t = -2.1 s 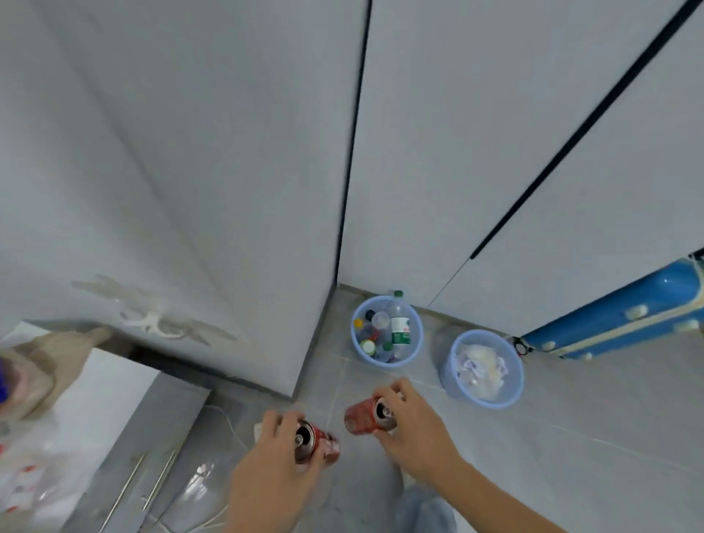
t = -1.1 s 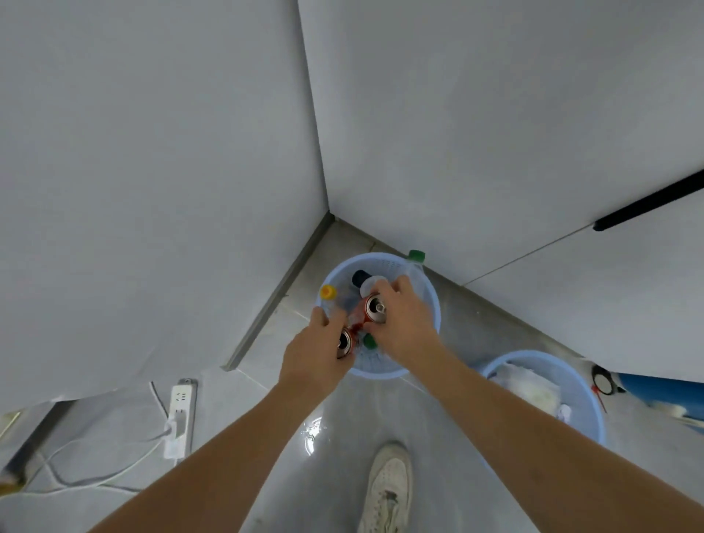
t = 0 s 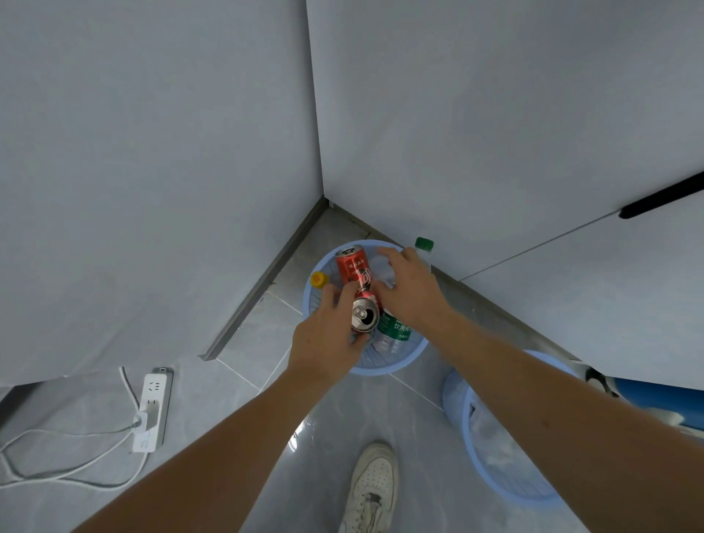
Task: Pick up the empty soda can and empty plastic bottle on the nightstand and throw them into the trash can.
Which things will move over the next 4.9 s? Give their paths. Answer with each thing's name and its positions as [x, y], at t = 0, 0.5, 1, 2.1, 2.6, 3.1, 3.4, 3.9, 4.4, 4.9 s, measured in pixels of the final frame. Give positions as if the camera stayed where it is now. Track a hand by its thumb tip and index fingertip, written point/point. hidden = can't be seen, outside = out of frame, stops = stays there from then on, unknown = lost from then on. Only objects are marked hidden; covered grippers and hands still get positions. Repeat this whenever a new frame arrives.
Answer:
red soda can: [365, 311] [359, 287] [345, 291] stops
clear plastic bottle with red-white label: outside outside outside outside outside outside [299, 370] [365, 311] [361, 314] [366, 321]
clear plastic bottle with red-white label: hidden hidden hidden outside hidden outside [416, 394] [405, 314] [392, 306] [397, 314]
left hand: [372, 331]/[358, 288] [373, 301]/[341, 262] outside/[132, 501] outside unknown
right hand: [375, 279]/[381, 248] [386, 302]/[389, 275] [240, 494]/[239, 457] unknown

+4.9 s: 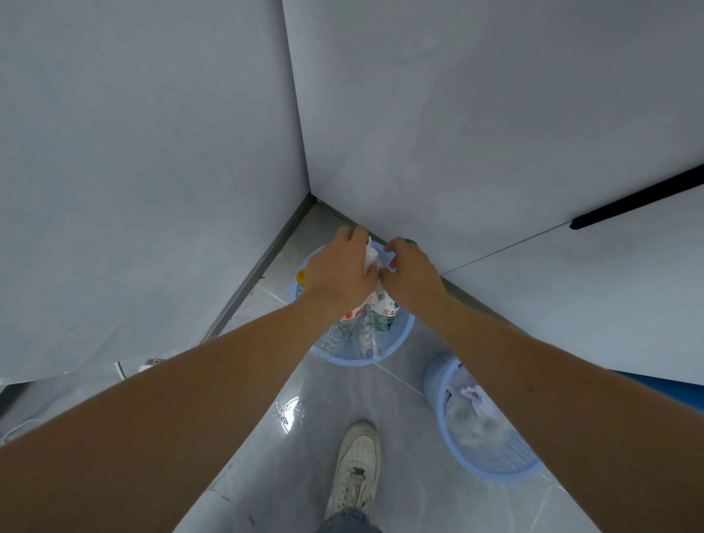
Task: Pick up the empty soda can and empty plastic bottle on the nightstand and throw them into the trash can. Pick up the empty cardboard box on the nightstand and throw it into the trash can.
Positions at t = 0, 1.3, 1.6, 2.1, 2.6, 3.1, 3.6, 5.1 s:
clear plastic bottle with red-white label: [348, 316] [338, 305] stops
clear plastic bottle with red-white label: [377, 310] hidden hidden hidden hidden [367, 296] stops
long plain white cardboard box: outside outside outside outside outside outside outside [510, 467]
white box with power strip picture: outside outside outside outside outside outside outside [498, 429]

